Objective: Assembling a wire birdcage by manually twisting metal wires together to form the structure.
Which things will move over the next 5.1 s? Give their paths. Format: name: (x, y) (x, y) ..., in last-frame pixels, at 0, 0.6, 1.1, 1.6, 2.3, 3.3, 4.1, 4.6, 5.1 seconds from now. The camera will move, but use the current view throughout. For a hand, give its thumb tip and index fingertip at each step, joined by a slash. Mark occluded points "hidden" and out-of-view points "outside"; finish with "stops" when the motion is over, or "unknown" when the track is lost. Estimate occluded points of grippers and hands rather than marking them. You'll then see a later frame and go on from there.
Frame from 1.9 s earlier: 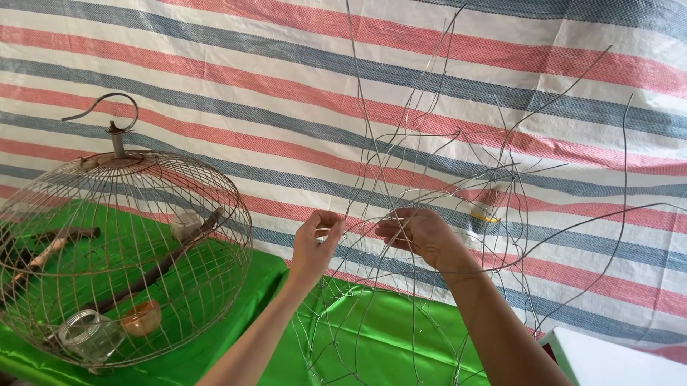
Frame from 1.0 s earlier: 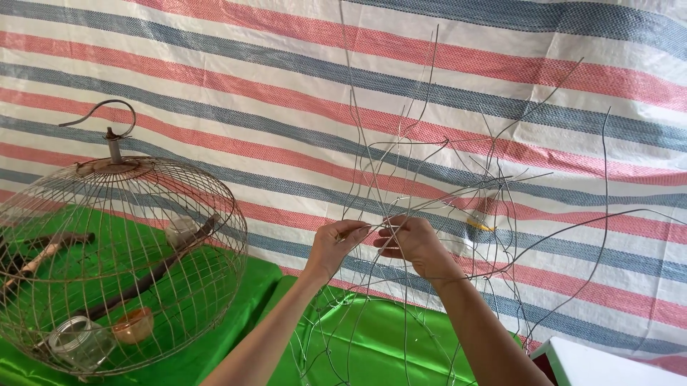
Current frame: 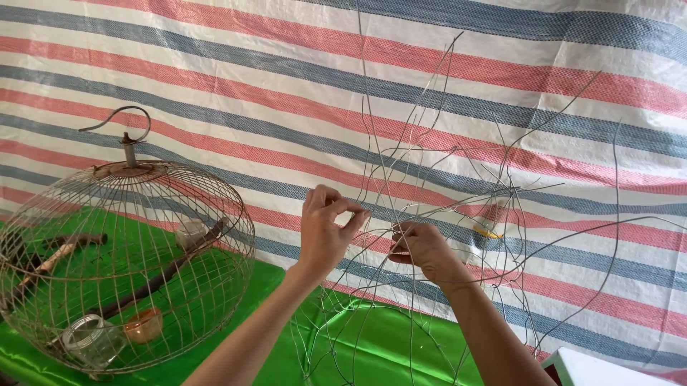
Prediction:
left hand: (366, 216)/(365, 215) (420, 216)/(433, 204) (427, 201)/(436, 202) (384, 211)/(394, 202) (366, 222)/(371, 219) (379, 224)/(386, 214) (387, 205)/(387, 174) (401, 203)/(390, 227) (396, 204)/(391, 218)

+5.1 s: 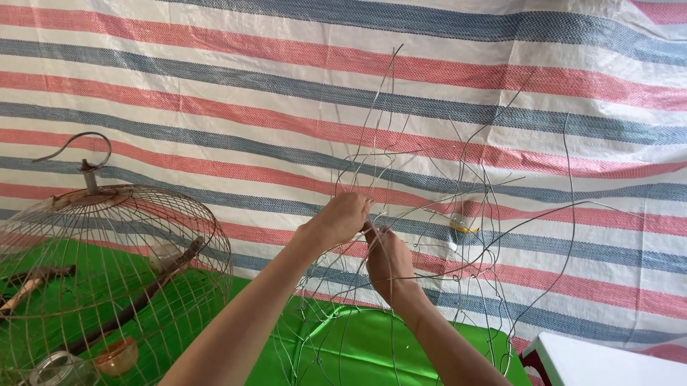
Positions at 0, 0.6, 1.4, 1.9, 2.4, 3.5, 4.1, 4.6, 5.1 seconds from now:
left hand: (369, 211)/(366, 225) (362, 203)/(361, 218) (355, 219)/(360, 230) (351, 216)/(360, 225) (353, 219)/(363, 228) (375, 238)/(371, 246) (373, 244)/(370, 252) (367, 244)/(365, 250) (362, 245)/(360, 248)
right hand: (376, 251)/(364, 235) (371, 246)/(358, 235) (385, 231)/(378, 221) (375, 234)/(369, 228) (380, 244)/(365, 235) (377, 261)/(373, 260) (379, 276)/(378, 275) (388, 268)/(377, 265) (391, 274)/(381, 280)

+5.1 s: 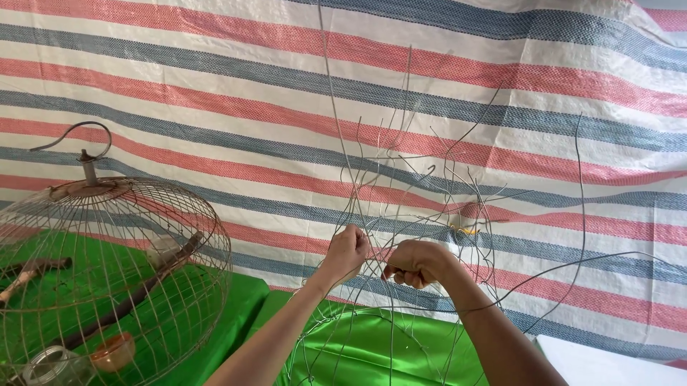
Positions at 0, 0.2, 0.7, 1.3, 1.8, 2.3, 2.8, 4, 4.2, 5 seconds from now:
left hand: (364, 242)/(363, 245) (362, 239)/(360, 242) (356, 241)/(356, 231) (357, 243)/(363, 226) (355, 244)/(360, 226) (352, 236)/(357, 223) (352, 237)/(360, 224) (350, 232)/(363, 241) (347, 237)/(361, 245) (350, 231)/(355, 231)
right hand: (394, 272)/(383, 278) (393, 274)/(385, 282) (391, 263)/(385, 269) (389, 260)/(380, 254) (377, 259)/(380, 271) (380, 252)/(373, 263) (372, 236)/(373, 261) (354, 237)/(370, 245) (352, 235)/(368, 241) (374, 259)/(396, 218)

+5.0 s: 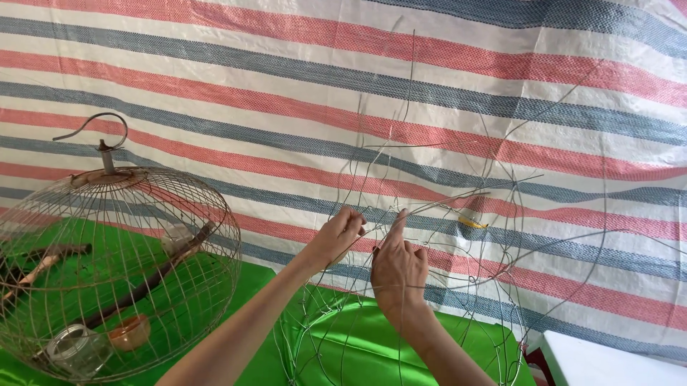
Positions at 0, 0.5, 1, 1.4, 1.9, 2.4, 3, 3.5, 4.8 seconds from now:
unfinished silver wire cage frame: (404, 270) (398, 268) (391, 275) (386, 275) (382, 275) (386, 277) (388, 273) (384, 274) (391, 276)
left hand: (360, 223)/(365, 223) (336, 254)/(328, 236) (324, 251)/(326, 249) (314, 248)/(320, 249) (316, 251)/(324, 249) (325, 246)/(327, 253) (322, 245)/(335, 244) (321, 246)/(323, 240) (348, 232)/(350, 233)
right hand: (383, 251)/(406, 211) (383, 255)/(387, 210) (343, 260)/(330, 221) (321, 256)/(312, 225) (329, 273)/(309, 249) (326, 269)/(323, 262) (344, 273)/(336, 270) (345, 270)/(338, 265) (343, 291)/(341, 267)

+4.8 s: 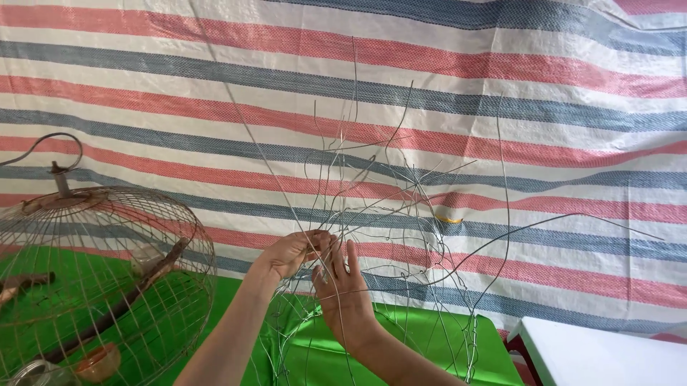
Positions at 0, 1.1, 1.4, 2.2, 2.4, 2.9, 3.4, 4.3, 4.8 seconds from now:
left hand: (326, 237)/(329, 237) (327, 236)/(327, 240) (324, 239)/(325, 240) (320, 241)/(318, 237) (315, 237)/(311, 240) (315, 245)/(313, 241) (311, 243)/(315, 246) (318, 241)/(323, 246) (315, 236)/(316, 235)
right hand: (325, 295)/(321, 272) (449, 306)/(441, 288) (473, 283)/(446, 283) (455, 316)/(445, 308) (456, 317)/(446, 310) (455, 316)/(447, 308) (456, 316)/(448, 309) (457, 302)/(448, 305) (417, 239)/(419, 213)

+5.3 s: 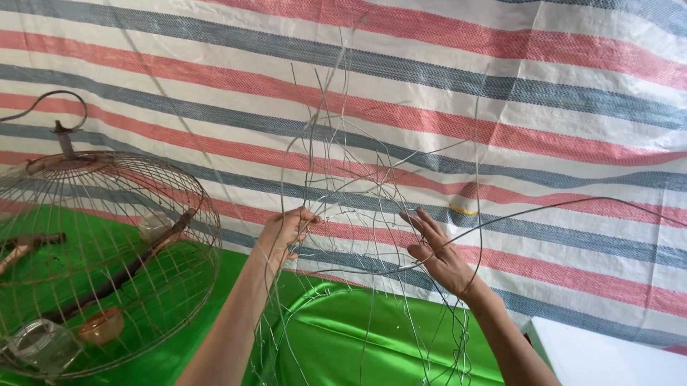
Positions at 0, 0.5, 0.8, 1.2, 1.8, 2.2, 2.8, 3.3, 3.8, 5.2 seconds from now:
unfinished silver wire cage frame: (356, 262) (358, 266) (354, 262) (350, 260) (346, 262) (355, 265) (373, 269) (376, 266) (382, 264) (395, 274)
left hand: (313, 216)/(308, 217) (309, 211)/(309, 216) (300, 217)/(305, 222) (298, 218)/(302, 225) (289, 221)/(290, 229) (304, 225)/(307, 223) (330, 224)/(325, 227) (329, 228)/(330, 225) (332, 224)/(332, 220) (354, 235)/(348, 239)
right hand: (403, 246)/(402, 213) (400, 248)/(397, 219) (404, 210)/(406, 182) (372, 221)/(380, 193) (368, 214)/(378, 186) (425, 215)/(428, 187) (505, 298)/(509, 291) (422, 219)/(470, 198) (446, 236)/(438, 203) (473, 248)/(495, 218)

